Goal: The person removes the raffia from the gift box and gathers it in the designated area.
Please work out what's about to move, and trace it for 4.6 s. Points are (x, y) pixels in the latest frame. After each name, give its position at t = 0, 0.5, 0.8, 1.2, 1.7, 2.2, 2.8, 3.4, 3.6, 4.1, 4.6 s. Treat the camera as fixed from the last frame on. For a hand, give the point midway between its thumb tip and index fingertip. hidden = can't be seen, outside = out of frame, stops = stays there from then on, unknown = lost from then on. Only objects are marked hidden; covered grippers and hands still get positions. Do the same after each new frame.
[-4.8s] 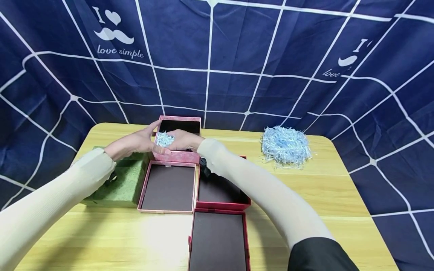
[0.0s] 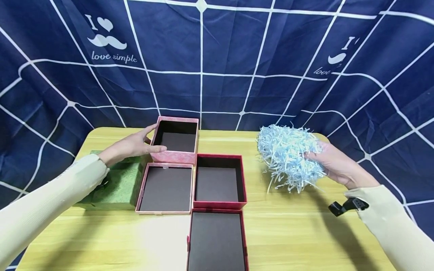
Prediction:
light blue raffia bunch: (294, 162) (293, 168) (290, 171) (288, 174) (292, 173) stops
left hand: (167, 135) (167, 136) (167, 136) (165, 138) (155, 137) (141, 136) (114, 140) (86, 155) (83, 161) (84, 169) (89, 172)
right hand: (309, 149) (304, 156) (299, 160) (294, 161) (300, 162) (305, 160) (299, 155) (251, 149) (230, 150) (188, 158) (148, 177)

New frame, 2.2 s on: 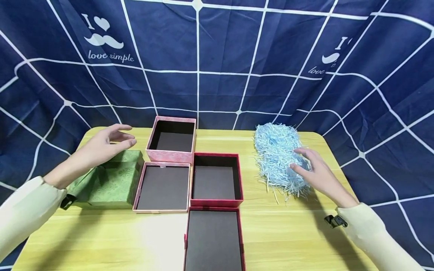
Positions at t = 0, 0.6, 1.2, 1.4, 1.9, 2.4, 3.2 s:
green gift box lid with bow: (107, 179) (107, 179) (107, 179) (107, 179) (107, 179) (107, 179) (98, 168)
left hand: (139, 135) (111, 139) (83, 154) (80, 159) (81, 168) (86, 170) unknown
right hand: (300, 158) (294, 153) (246, 147) (226, 148) (184, 156) (145, 175) (134, 183)

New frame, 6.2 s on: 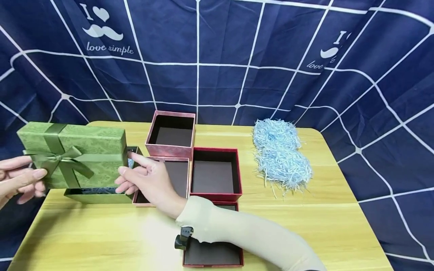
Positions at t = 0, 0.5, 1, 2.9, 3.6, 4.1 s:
green gift box lid with bow: (78, 156) (57, 172) (59, 190) (87, 237) stops
left hand: (41, 170) (31, 170) (31, 175) (67, 233) (71, 233) (67, 231)
right hand: (126, 160) (118, 170) (115, 180) (116, 242) (120, 240) (122, 234)

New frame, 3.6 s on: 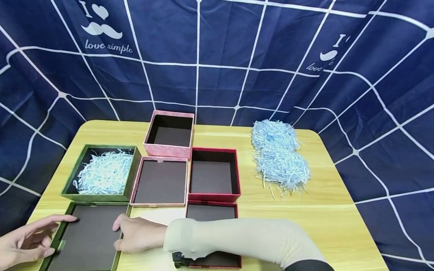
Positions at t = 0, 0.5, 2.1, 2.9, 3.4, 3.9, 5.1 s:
light blue raffia bunch: (104, 174) (104, 174) (104, 174) (97, 168) (90, 173) (88, 171) (94, 161)
left hand: (68, 233) (64, 231) (87, 168) (91, 167) stops
right hand: (118, 240) (120, 234) (96, 165) (96, 171) (94, 176) (88, 181) (93, 153)

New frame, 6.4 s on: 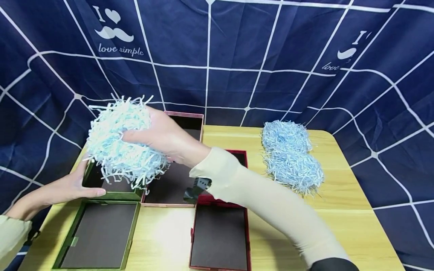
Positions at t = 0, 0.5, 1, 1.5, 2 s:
light blue raffia bunch: (127, 143) (172, 124) (235, 130) (296, 157) hidden
right hand: (126, 127) (178, 108) (246, 115) (303, 142) unknown

